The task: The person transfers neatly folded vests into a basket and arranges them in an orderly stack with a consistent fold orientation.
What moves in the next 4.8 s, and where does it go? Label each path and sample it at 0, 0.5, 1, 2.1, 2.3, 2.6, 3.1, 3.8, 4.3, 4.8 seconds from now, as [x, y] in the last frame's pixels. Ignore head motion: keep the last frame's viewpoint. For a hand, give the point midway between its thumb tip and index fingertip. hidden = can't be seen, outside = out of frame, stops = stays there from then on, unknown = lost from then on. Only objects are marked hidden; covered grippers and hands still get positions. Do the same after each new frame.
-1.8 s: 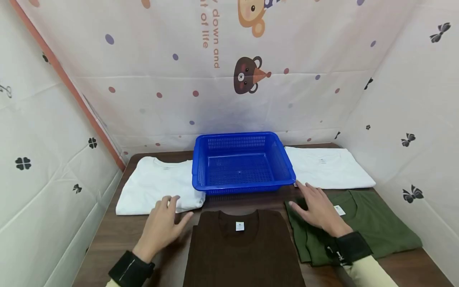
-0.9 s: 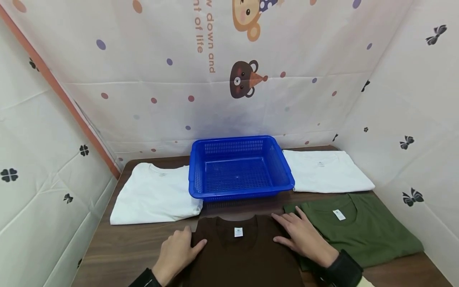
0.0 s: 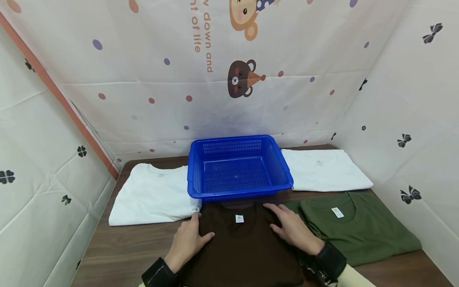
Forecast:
folded brown vest: [241, 246] [242, 246] [244, 247] [243, 241] [243, 238] [242, 231] [237, 221] [238, 194] [237, 181] [237, 173]
left hand: [207, 227] [207, 224] [208, 230] [199, 232] [198, 231] [194, 225] [186, 217] [195, 205] [193, 193] [194, 184]
right hand: [269, 217] [276, 220] [275, 223] [282, 231] [284, 228] [287, 225] [284, 218] [284, 195] [284, 177] [282, 168]

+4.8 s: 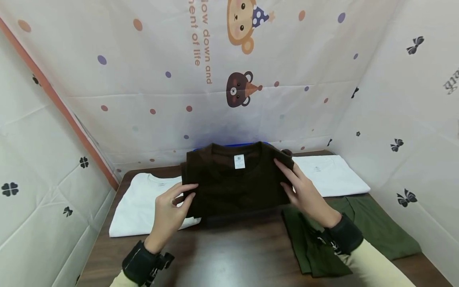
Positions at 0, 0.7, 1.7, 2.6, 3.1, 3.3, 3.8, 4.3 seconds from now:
folded brown vest: [238, 180] [238, 166] [237, 171] [237, 176] [237, 178] stops
left hand: [195, 192] [199, 171] [206, 167] [207, 175] [209, 177] [211, 181] [213, 181] [216, 180]
right hand: [281, 174] [279, 158] [266, 156] [263, 163] [264, 165] stops

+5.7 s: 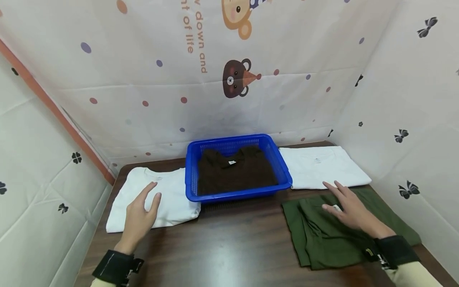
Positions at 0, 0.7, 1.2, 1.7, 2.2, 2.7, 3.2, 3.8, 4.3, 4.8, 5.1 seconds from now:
folded green vest: [346, 226] [338, 228] [308, 234] [285, 238] [277, 241] [277, 242] [277, 242] [277, 242] [277, 243] [274, 244] [272, 244]
left hand: [157, 190] [156, 193] [153, 198] [154, 204] [187, 223] [212, 231] [221, 231] [231, 229] [244, 245] [249, 248] [242, 247]
right hand: [327, 197] [309, 211] [280, 217] [260, 222] [264, 213] [308, 200] [310, 207] [308, 207] [305, 219] [298, 221] [299, 220]

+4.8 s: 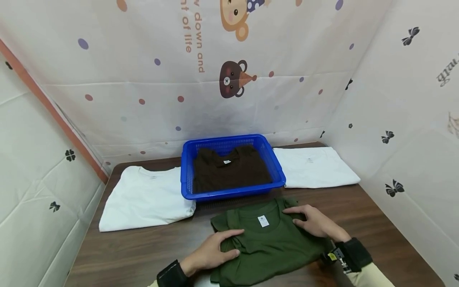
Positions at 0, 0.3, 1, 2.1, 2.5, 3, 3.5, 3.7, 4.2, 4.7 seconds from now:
folded green vest: [268, 241] [266, 240] [253, 234] [237, 190] [231, 172] [229, 160] [231, 154] [232, 153] [232, 157] [232, 163]
left hand: [244, 244] [237, 243] [216, 239] [188, 198] [184, 175] [185, 161] [191, 150] [193, 149] [196, 152] [201, 157]
right hand: [291, 218] [292, 217] [291, 218] [284, 177] [276, 161] [272, 148] [271, 140] [270, 139] [266, 141] [261, 145]

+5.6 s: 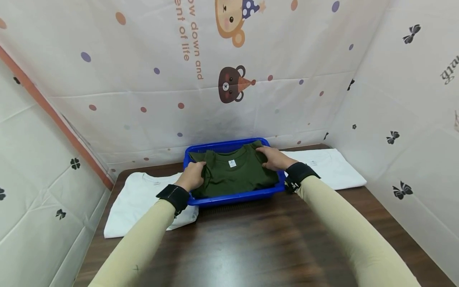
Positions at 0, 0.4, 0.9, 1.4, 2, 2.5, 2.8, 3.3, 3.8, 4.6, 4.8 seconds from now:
folded white vest: [321, 169] [321, 169] [321, 169] [321, 169] [321, 169] [319, 169] [318, 170] [322, 176] [327, 187] [333, 208] [335, 216]
left hand: [203, 170] [204, 177] [196, 170] [172, 189] [167, 202] [169, 206] stops
right hand: [261, 157] [262, 155] [289, 147] [312, 163] [314, 171] [312, 173] [312, 175] [314, 182] [319, 194] [328, 218] [331, 226]

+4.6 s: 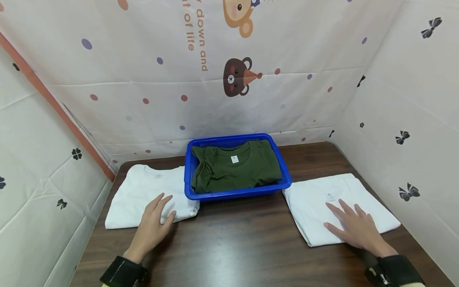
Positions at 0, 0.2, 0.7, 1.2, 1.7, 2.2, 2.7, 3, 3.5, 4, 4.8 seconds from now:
folded white vest: [338, 209] [341, 217] [342, 223] [341, 223] [340, 223] [331, 229] [313, 235] [297, 240] [270, 246] [251, 249] [245, 250]
left hand: [172, 206] [171, 206] [167, 206] [161, 210] [161, 211] [163, 215] [170, 221] [173, 224] [177, 232] [190, 242] [200, 243]
right hand: [330, 217] [333, 225] [353, 210] [356, 202] [357, 203] [353, 209] [340, 216] [328, 220] [307, 227] [290, 230] [277, 227]

